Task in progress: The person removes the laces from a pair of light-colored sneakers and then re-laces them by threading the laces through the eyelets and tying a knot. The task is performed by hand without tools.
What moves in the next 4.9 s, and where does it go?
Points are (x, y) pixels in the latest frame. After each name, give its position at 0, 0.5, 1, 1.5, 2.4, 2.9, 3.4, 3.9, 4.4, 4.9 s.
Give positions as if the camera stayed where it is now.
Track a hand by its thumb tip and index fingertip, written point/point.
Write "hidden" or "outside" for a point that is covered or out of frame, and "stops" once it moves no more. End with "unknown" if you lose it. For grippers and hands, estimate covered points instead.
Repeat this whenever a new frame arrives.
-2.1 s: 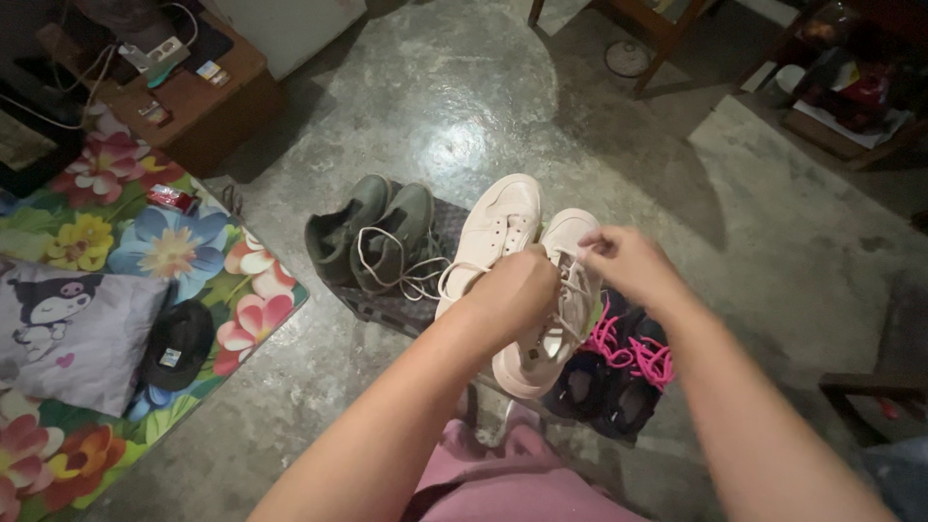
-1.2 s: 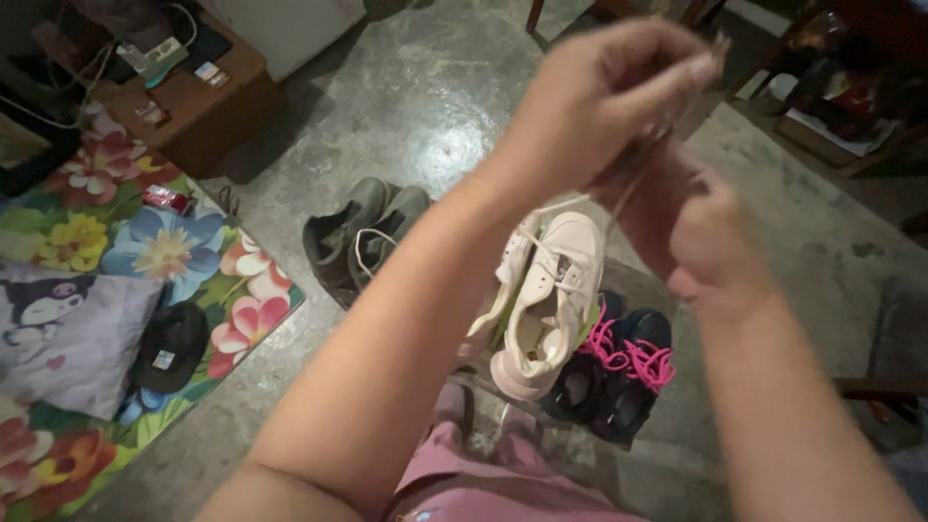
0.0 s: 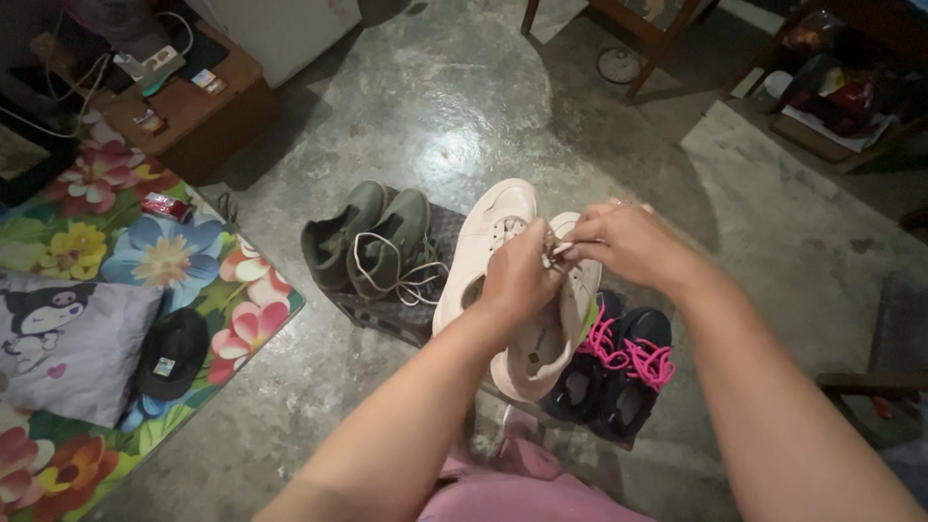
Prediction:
cream sneaker: (548, 310) (548, 308) (547, 305) (545, 309) (550, 316) (550, 316) (550, 316) (560, 295) (565, 328) (575, 325)
cream shoelace: (555, 249) (551, 255) (554, 254) (555, 254) (581, 208) (626, 181) (711, 292) (583, 298) (577, 281) (596, 270)
left hand: (576, 255)/(549, 239) (565, 277)/(553, 268) (559, 274)/(555, 261) (568, 275)/(566, 269) (616, 183)/(583, 181) (786, 25)/outside (611, 264)/(609, 264) (612, 374)/(648, 368) (547, 297)/(541, 279) (562, 279)/(550, 269)
right hand: (575, 256)/(566, 246) (572, 257)/(571, 249) (565, 239)/(567, 230) (572, 268)/(566, 235) (598, 218)/(588, 196) outside (798, 208)/(827, 243) (573, 290)/(577, 277) (597, 272)/(577, 263) (649, 238)/(632, 247)

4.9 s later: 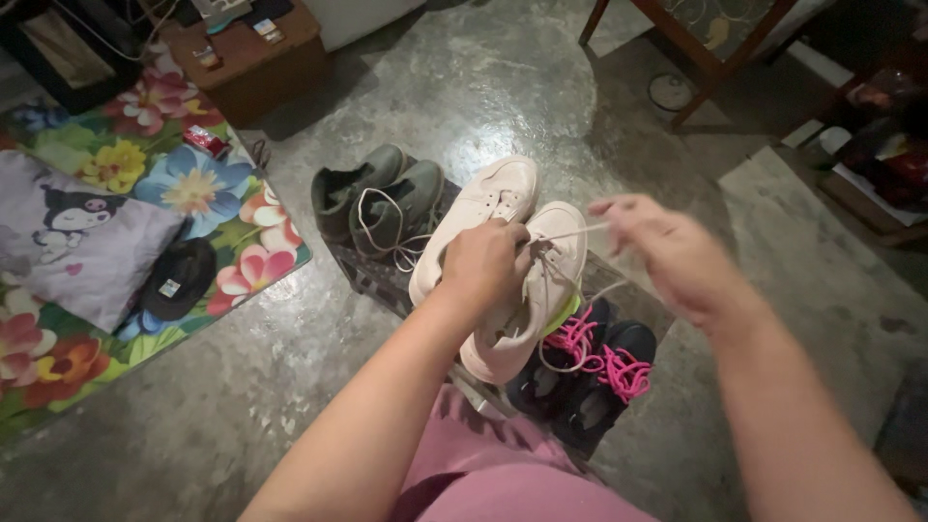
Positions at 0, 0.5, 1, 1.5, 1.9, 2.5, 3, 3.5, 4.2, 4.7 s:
cream shoelace: (566, 246) (635, 213) (656, 208) (614, 268) (577, 253) (594, 275) (566, 261) (543, 301) (546, 299) (541, 287)
left hand: (533, 252)/(525, 241) (547, 276)/(552, 259) (482, 162)/(500, 173) (483, 346)/(455, 352) (506, 360)/(495, 349) (511, 330)/(522, 327) (575, 277)/(573, 227) (566, 296)/(570, 277) (533, 261)/(532, 251) (541, 233)/(544, 229)
right hand: (622, 222)/(606, 231) (761, 168)/(720, 196) (892, 135)/(836, 182) (763, 183)/(723, 203) (644, 218)/(603, 229) (717, 175)/(672, 217) (582, 256)/(577, 263) (570, 278)/(567, 283) (560, 294)/(573, 271) (540, 300)/(556, 277)

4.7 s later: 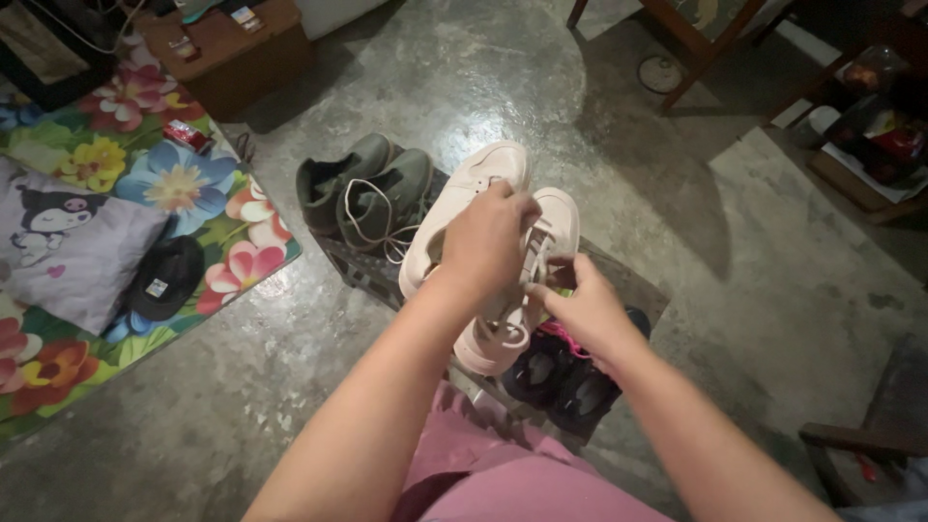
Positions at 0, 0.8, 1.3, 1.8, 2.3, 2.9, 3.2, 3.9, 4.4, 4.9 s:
cream sneaker: (522, 283) (517, 275) (517, 275) (522, 284) (520, 283) (514, 280) (513, 281) (499, 282) (500, 285) (500, 293)
cream shoelace: (534, 276) (677, 246) (582, 256) (545, 265) (540, 251) (534, 239) (540, 237) (535, 256) (503, 261) (514, 311)
left hand: (533, 221)/(535, 217) (667, 224)/(667, 216) (606, 258)/(591, 244) (550, 278)/(521, 258) (517, 264)/(539, 247) (527, 258)/(535, 244) (524, 257)/(531, 244) (513, 254)/(517, 244) (474, 239)/(473, 249) (484, 303)/(517, 266)
right hand: (532, 289)/(549, 265) (747, 172)/(726, 165) (618, 240)/(598, 232) (571, 261)/(571, 251) (554, 254)/(552, 245) (550, 249)/(550, 236) (524, 252)/(556, 231) (512, 296)/(557, 265) (505, 288)/(553, 247) (511, 271)/(489, 268)

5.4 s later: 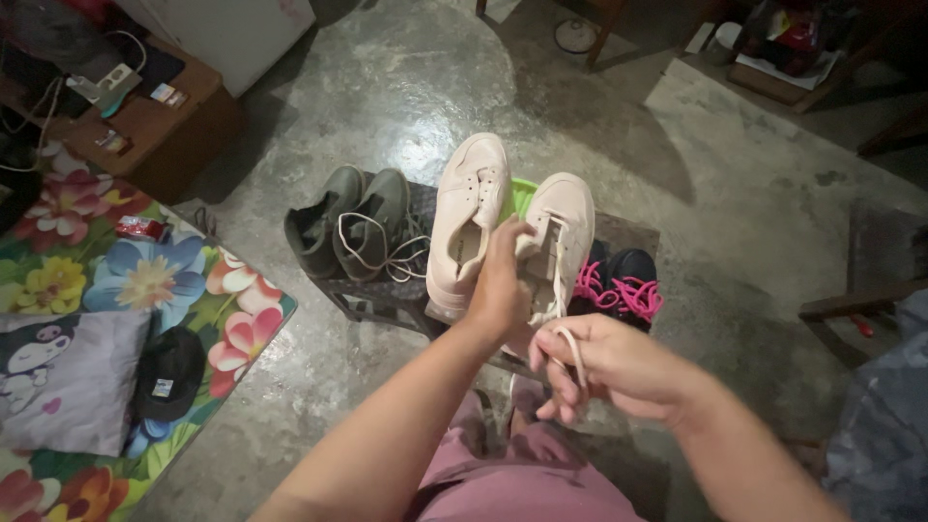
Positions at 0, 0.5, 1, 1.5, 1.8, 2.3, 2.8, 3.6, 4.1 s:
cream sneaker: (548, 267) (549, 270) (553, 267) (552, 265) (550, 267) (540, 263) (543, 261) (536, 261) (528, 267)
cream shoelace: (566, 326) (560, 270) (560, 270) (560, 270) (564, 252) (561, 235) (555, 186) (550, 217) (536, 220)
left hand: (517, 281)/(532, 233) (549, 269)/(556, 249) (544, 285)/(546, 272) (552, 276)/(549, 263) (557, 300)/(559, 267) (541, 188)/(536, 205) (521, 210)/(513, 220) (529, 223)/(519, 221) (508, 230)/(515, 220)
right hand: (547, 334)/(538, 363) (583, 372)/(532, 348) (580, 258)/(588, 252) (579, 257)/(583, 255) (574, 261)/(581, 258) (574, 263)/(576, 252) (603, 143)/(591, 140) (573, 185)/(560, 196) (545, 226)/(545, 218)

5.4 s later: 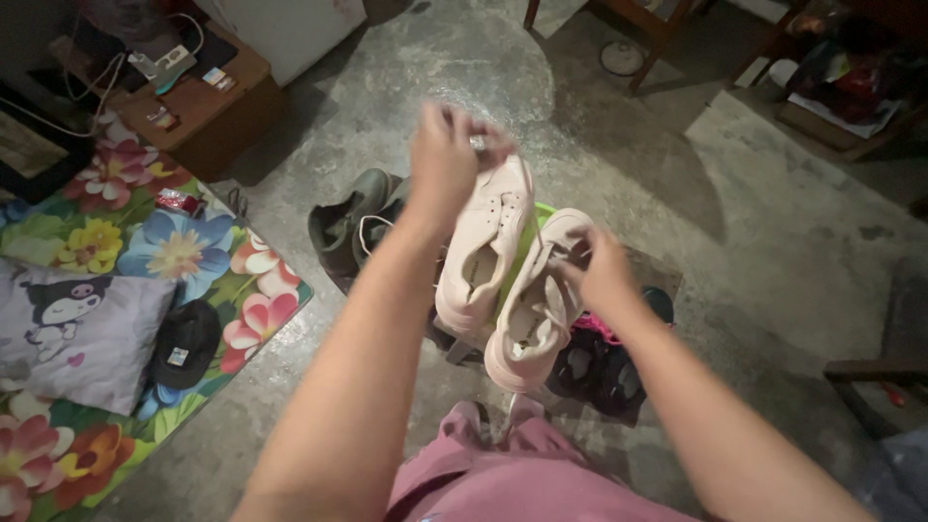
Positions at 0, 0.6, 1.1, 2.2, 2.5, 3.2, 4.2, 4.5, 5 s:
cream sneaker: (541, 302) (551, 306) (555, 293) (564, 288) (561, 286) (565, 285) (562, 290) stops
cream shoelace: (539, 246) (652, 164) (571, 227) (641, 266) (655, 305) (597, 256) (581, 253) (581, 256) (606, 227)
left hand: (472, 117)/(476, 117) (562, 285)/(539, 266) (546, 257)/(544, 247) (557, 274)/(568, 266) (555, 280)/(569, 258) (569, 269)/(572, 253) (569, 271)/(572, 257) (565, 284)/(559, 255) (569, 97)/(606, 115)
right hand: (550, 259)/(567, 231) (848, 24)/(809, 43) (559, 288)/(594, 228) (730, 307)/(737, 312) (738, 390)/(757, 401) (614, 258)/(610, 257) (587, 258)/(597, 247) (571, 269)/(588, 246) (584, 270)/(601, 240)

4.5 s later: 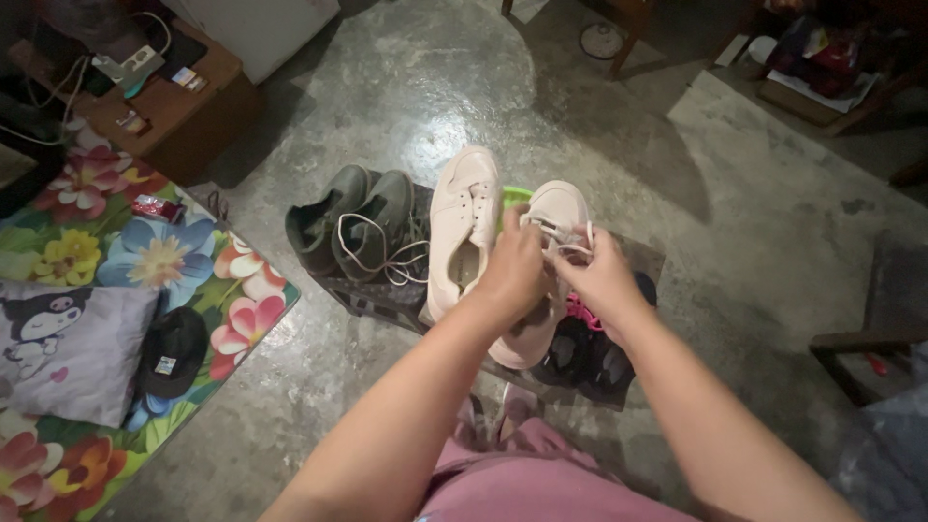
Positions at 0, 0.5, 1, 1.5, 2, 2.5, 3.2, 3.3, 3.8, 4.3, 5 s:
cream shoelace: (561, 241) (578, 209) (547, 281) (552, 271) (555, 252) (572, 189) (653, 168) (661, 183) (552, 229) stops
left hand: (546, 269)/(539, 240) (532, 75)/(572, 92) (576, 356)/(577, 349) (546, 252)/(538, 241) (556, 212)/(540, 220) (537, 72)/(565, 108) (542, 281)/(541, 273) (532, 269)/(529, 256) (520, 252)/(520, 237) (536, 251)/(529, 229) (538, 243)/(529, 226)
right hand: (552, 254)/(569, 230) (566, 254)/(582, 223) (564, 249)/(568, 220) (569, 250)/(576, 231) (573, 250)/(579, 231) (611, 127)/(593, 134) outside/(804, 5) outside (546, 213)/(534, 207) (545, 221)/(531, 217) (557, 221)/(554, 211)

